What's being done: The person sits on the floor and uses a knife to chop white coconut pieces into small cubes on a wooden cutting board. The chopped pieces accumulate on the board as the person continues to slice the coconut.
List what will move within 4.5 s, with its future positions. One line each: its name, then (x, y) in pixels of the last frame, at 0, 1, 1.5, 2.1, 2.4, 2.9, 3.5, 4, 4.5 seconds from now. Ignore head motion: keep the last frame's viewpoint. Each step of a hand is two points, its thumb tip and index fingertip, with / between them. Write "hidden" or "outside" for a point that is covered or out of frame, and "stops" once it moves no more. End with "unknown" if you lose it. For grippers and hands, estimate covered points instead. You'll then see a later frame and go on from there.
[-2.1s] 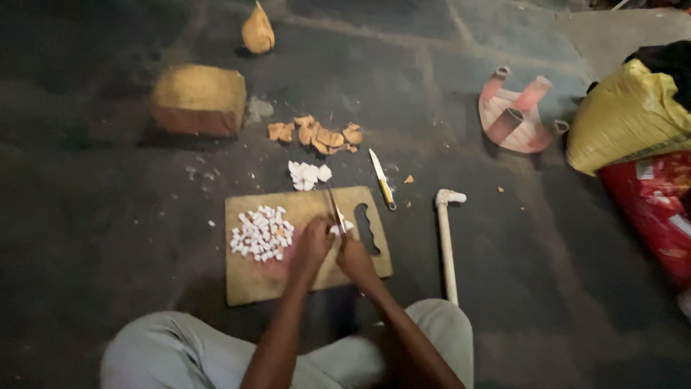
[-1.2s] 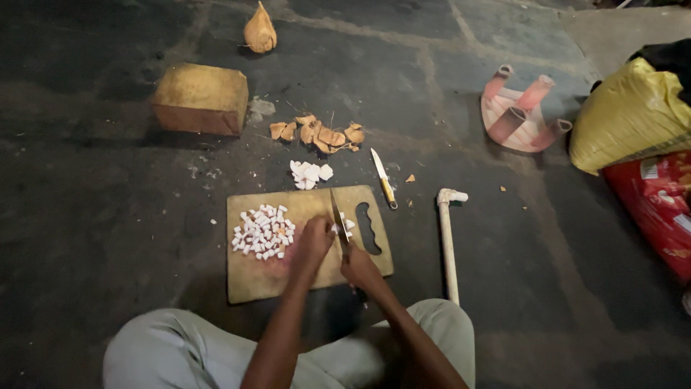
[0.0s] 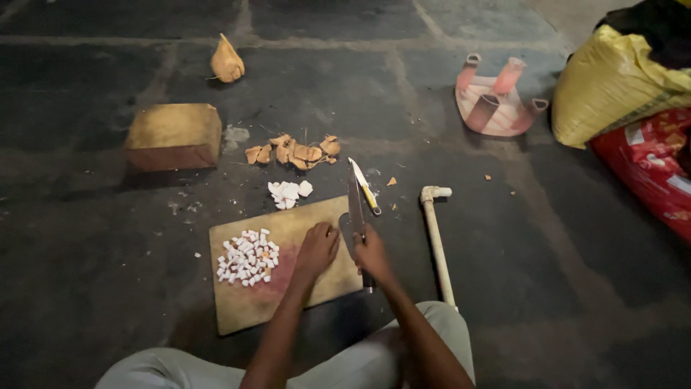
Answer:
large black-handled knife: (358, 224) (354, 221) (348, 225) (340, 235) (333, 234) (334, 248) (329, 242) (331, 239) (329, 247)
large white coconut chunk: (288, 190) (288, 190) (282, 195) (321, 240) (321, 237) (322, 236) (324, 243) stops
left hand: (339, 239)/(336, 233) (275, 189)/(267, 190) (271, 190)/(266, 185) (316, 240)/(313, 234) (317, 236)/(312, 232) (318, 235)/(314, 231) (320, 240)/(317, 236) stops
right hand: (355, 233)/(355, 232) (351, 230)/(354, 233) (344, 236)/(347, 238) (339, 247)/(343, 246) (335, 250)/(341, 247) (339, 265)/(342, 260) (334, 259)/(336, 254) stops

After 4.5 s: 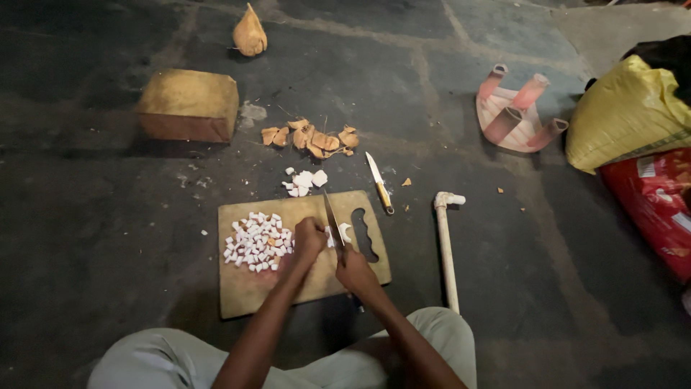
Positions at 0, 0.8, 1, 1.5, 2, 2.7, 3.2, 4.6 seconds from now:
large black-handled knife: (338, 240) (335, 236) (336, 240) (334, 234) (332, 235) (331, 236) (331, 232) (361, 225)
right hand: (340, 256)/(343, 251) (337, 253)/(340, 250) (336, 253)/(340, 251) (337, 257)/(341, 251) (334, 255)/(334, 240) (335, 260)/(339, 247) (334, 255)/(337, 243) (360, 235)/(359, 233)

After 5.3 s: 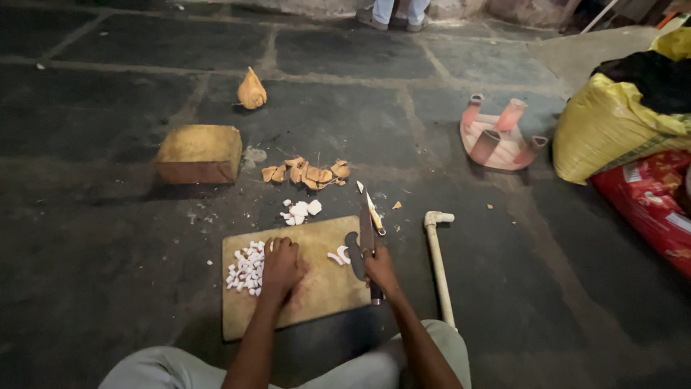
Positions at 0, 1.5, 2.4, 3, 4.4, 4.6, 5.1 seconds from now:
large black-handled knife: (368, 241) (330, 250) (327, 252) (324, 250) (359, 243) (359, 244) (348, 249)
large white coconut chunk: (340, 256) (324, 253) (325, 254) (323, 251) (340, 252) (347, 254) (330, 251)
left hand: (297, 262)/(296, 251) (322, 257)/(317, 249) (321, 259)/(318, 254) (319, 255)/(310, 241) (305, 257)/(303, 244) (340, 265)/(341, 256) (327, 248)/(325, 247)
right hand: (365, 251)/(366, 244) (334, 268)/(335, 261) (335, 275)/(336, 262) (332, 273)/(333, 268) (355, 251)/(355, 252) (356, 253)/(357, 253) (348, 263)/(350, 261)

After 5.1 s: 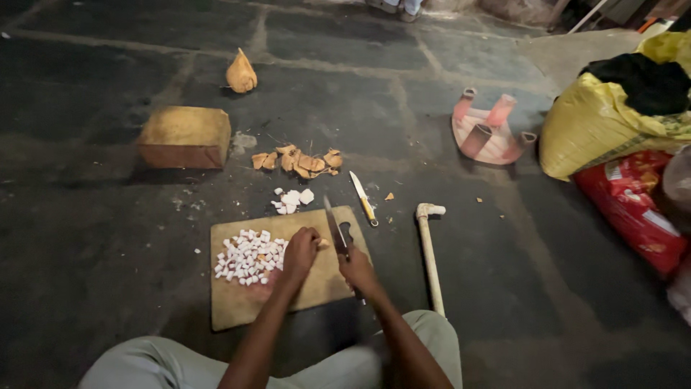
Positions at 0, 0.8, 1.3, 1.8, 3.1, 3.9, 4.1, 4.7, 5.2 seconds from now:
large black-handled knife: (340, 242) (326, 245) (326, 248) (325, 245) (326, 247) (315, 245) (320, 247) (317, 254) (347, 236)
left hand: (319, 240)/(317, 239) (317, 244)/(313, 241) (315, 250)/(314, 247) (316, 250)/(311, 251) (312, 253)/(310, 248) (309, 250)/(306, 245) (306, 249)/(303, 241) (302, 243)/(302, 237) (330, 249)/(325, 239)
right hand: (340, 256)/(342, 253) (328, 264)/(331, 259) (328, 261)/(332, 259) (327, 266)/(329, 261) (329, 267)/(333, 261) (318, 266)/(319, 257) (324, 267)/(324, 262) (323, 278)/(325, 269) (342, 248)/(343, 250)

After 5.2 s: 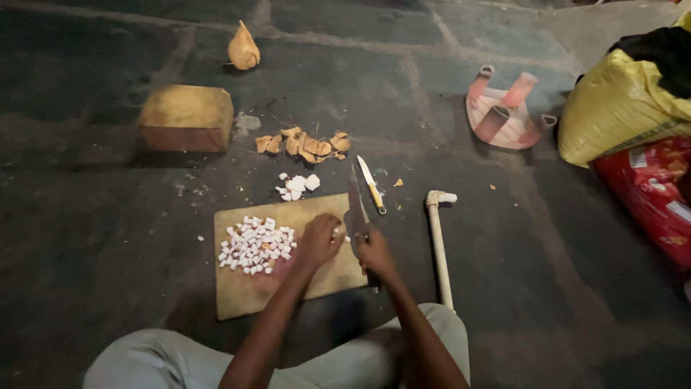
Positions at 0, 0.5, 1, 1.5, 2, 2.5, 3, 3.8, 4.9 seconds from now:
large black-handled knife: (361, 221) (344, 230) (363, 209) (355, 216) (355, 200) (342, 230) (346, 216) (345, 209) (331, 231)
white coconut chunk: (296, 184) (296, 184) (302, 185) (325, 208) (330, 215) (328, 215) (330, 216) (331, 218) (323, 224)
left hand: (343, 235)/(338, 224) (308, 231)/(304, 222) (303, 190)/(294, 182) (321, 210)/(321, 202) (326, 219)/(324, 216) (326, 219)/(321, 216) (330, 218)/(323, 216) (327, 220)/(324, 216) (320, 219)/(316, 214)
right hand: (356, 234)/(357, 236) (344, 238)/(353, 235) (359, 225)/(364, 228) (352, 229)/(357, 228) (353, 221)/(354, 217) (346, 250)/(349, 246) (349, 232)/(352, 225) (346, 232)/(350, 231) (334, 249)/(336, 245)

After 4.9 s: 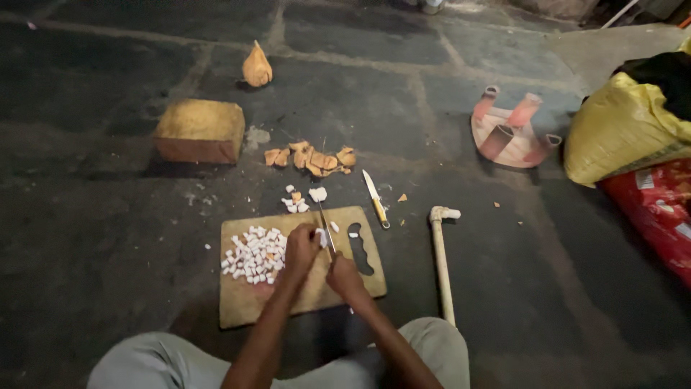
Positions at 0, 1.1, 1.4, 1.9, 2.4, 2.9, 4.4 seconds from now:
large black-handled knife: (330, 244) (356, 235) (354, 236) (341, 244) (343, 247) (361, 231) (350, 250)
white coconut chunk: (322, 237) (333, 241) (335, 242) (333, 240) (339, 238) (338, 244) (334, 249)
left hand: (319, 231)/(315, 226) (330, 245)/(342, 231) (331, 247)/(338, 234) (333, 243)/(331, 236) (329, 241)/(335, 232) (337, 248)/(343, 234) (330, 256)/(330, 252)
right hand: (333, 261)/(335, 259) (354, 244)/(354, 242) (354, 244)/(353, 244) (343, 258)/(347, 259) (350, 264)/(349, 259) (359, 247)/(361, 247) (348, 263)/(352, 266)

